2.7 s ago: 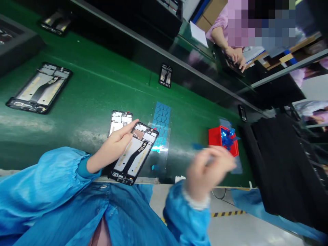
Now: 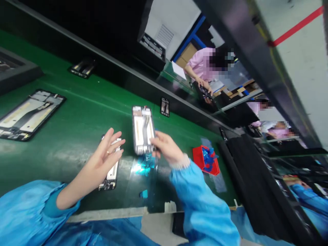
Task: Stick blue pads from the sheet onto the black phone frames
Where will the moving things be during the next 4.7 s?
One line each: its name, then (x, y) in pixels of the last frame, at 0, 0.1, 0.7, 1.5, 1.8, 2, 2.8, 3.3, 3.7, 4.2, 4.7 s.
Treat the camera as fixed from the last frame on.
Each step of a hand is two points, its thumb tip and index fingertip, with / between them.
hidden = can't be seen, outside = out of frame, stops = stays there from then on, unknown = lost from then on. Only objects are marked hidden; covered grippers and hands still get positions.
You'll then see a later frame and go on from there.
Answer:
black phone frame: (143, 131) (146, 108) (161, 114) stops
black phone frame: (110, 167) (110, 167) (110, 167) (110, 167) (110, 167) (110, 167) (110, 167) (110, 167) (116, 166) (118, 175) (120, 176)
black phone frame: (165, 107) (165, 107) (168, 137) (171, 165) stops
clear sheet of blue pads: (143, 161) (143, 161) (143, 161) (150, 150) (147, 146) (147, 143) (146, 146) stops
blue pad: hidden hidden hidden hidden hidden hidden (142, 169) (139, 161) (138, 155) (129, 159) (126, 157)
left hand: (121, 149)/(113, 128) (122, 152)/(120, 134) (123, 155)/(128, 147) (140, 170)/(143, 157) (138, 163)/(140, 158) (139, 162)/(137, 160) (141, 168)/(143, 165) (98, 144)/(101, 136) (113, 155)/(107, 130) (121, 160)/(127, 145) (121, 164)/(130, 146)
right hand: (146, 137)/(145, 139) (148, 119)/(148, 122) unknown

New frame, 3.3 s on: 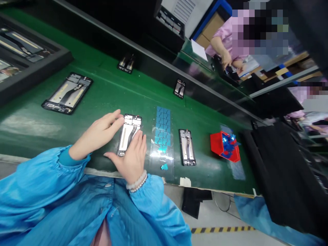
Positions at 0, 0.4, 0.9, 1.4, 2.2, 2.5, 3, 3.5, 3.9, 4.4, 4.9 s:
black phone frame: (129, 135) (139, 139) (141, 146) (143, 147) (142, 149) (142, 149) (143, 148) (143, 148) (143, 149) stops
blue pad: (159, 138) (157, 133) (149, 136) (146, 134) (146, 135) (145, 136) stops
left hand: (123, 120)/(124, 115) (135, 131)/(128, 110) (142, 135)/(146, 124) (143, 139)/(149, 124) (145, 135)/(149, 127) (145, 134)/(147, 127) (144, 133)/(151, 127) (144, 133)/(151, 126) (147, 135)/(151, 130) (145, 135)/(149, 131) (146, 136)/(148, 131)
right hand: (111, 151)/(139, 131) (134, 154)/(155, 137) (155, 139)/(151, 142) (151, 136)/(147, 140) (149, 137)/(147, 139) stops

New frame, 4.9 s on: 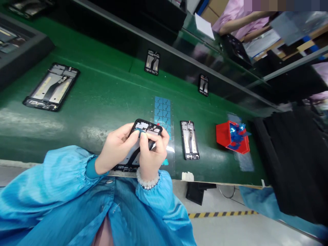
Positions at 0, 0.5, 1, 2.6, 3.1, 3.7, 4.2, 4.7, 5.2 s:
black phone frame: (137, 148) (143, 148) (145, 151) (134, 152) (133, 152) (135, 139) (135, 143) (137, 147) (131, 154)
left hand: (141, 131)/(144, 125) (139, 133)/(142, 125) (142, 135)/(146, 120) (143, 139)/(142, 118) (140, 140)/(144, 119) (140, 129)/(141, 117) (143, 125)/(137, 130) (143, 133)/(147, 129) (143, 136)/(147, 131)
right hand: (144, 134)/(142, 137) (144, 135)/(163, 129) (146, 135)/(162, 130) (147, 137)/(144, 133) (143, 135)/(142, 136) (235, 148)/(231, 146) (246, 127)/(257, 133) (152, 137)/(146, 128) (153, 141)/(140, 137)

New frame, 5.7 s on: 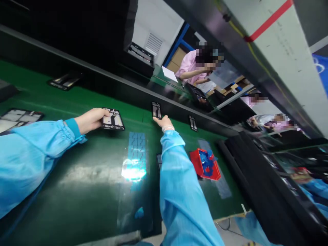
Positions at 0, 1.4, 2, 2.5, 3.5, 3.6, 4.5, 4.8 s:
black phone frame: (156, 111) (86, 170) (86, 170) (86, 170) (92, 173) (89, 182) (88, 211) (88, 211)
blue pad: hidden hidden hidden (122, 189) (114, 180) (113, 179) (105, 184) (104, 185)
right hand: (155, 119)/(164, 118) (148, 187)/(143, 187) (139, 183)/(135, 185) (132, 187)/(138, 173) (102, 196)/(110, 175) (113, 190)/(114, 185) (112, 180)/(111, 189) (112, 180)/(111, 190)

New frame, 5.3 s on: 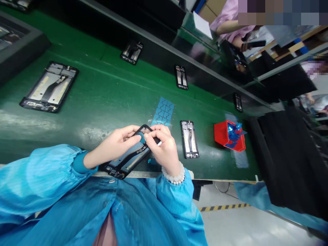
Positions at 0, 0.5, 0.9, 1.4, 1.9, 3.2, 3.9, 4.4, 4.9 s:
black phone frame: (130, 153) (132, 154) (133, 153) (141, 151) (144, 152) (137, 153) (135, 143) (136, 155) (136, 156)
blue pad: (141, 137) (142, 139) (143, 139) (143, 136) (147, 138) (148, 133) hidden hidden hidden
left hand: (143, 137)/(148, 131) (144, 135)/(146, 133) (144, 136)/(147, 132) (139, 137)/(143, 128) (141, 135)/(148, 125) (142, 138)/(149, 123) (138, 122)/(141, 117) (141, 134)/(144, 122) (143, 138)/(148, 126)
right hand: (147, 135)/(146, 143) (146, 138)/(147, 143) (147, 138)/(148, 144) (144, 136)/(164, 128) (154, 137)/(160, 129) (149, 136)/(146, 138) (251, 125)/(250, 136) (149, 138)/(142, 131) (152, 141)/(142, 138)

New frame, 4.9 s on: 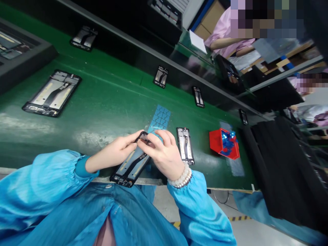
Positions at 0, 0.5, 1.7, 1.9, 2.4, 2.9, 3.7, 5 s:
black phone frame: (132, 162) (133, 159) (137, 128) (141, 108) (152, 85) (154, 77) (164, 83) (164, 83)
black phone frame: (161, 77) (161, 77) (161, 77) (161, 77) (187, 77) (132, 130) (118, 127) (118, 127)
left hand: (139, 144)/(145, 132) (141, 142)/(144, 129) (144, 112)/(143, 107) (151, 95)/(150, 96) (155, 71)/(153, 72) (153, 66)/(154, 61) (153, 147)/(154, 143) (146, 139)/(147, 137)
right hand: (148, 147)/(139, 143) (150, 148)/(140, 142) (176, 113)/(173, 109) (177, 98)/(182, 96) (175, 90)/(186, 90) (124, 156)/(141, 128) (155, 148)/(153, 144) (153, 140)/(153, 146)

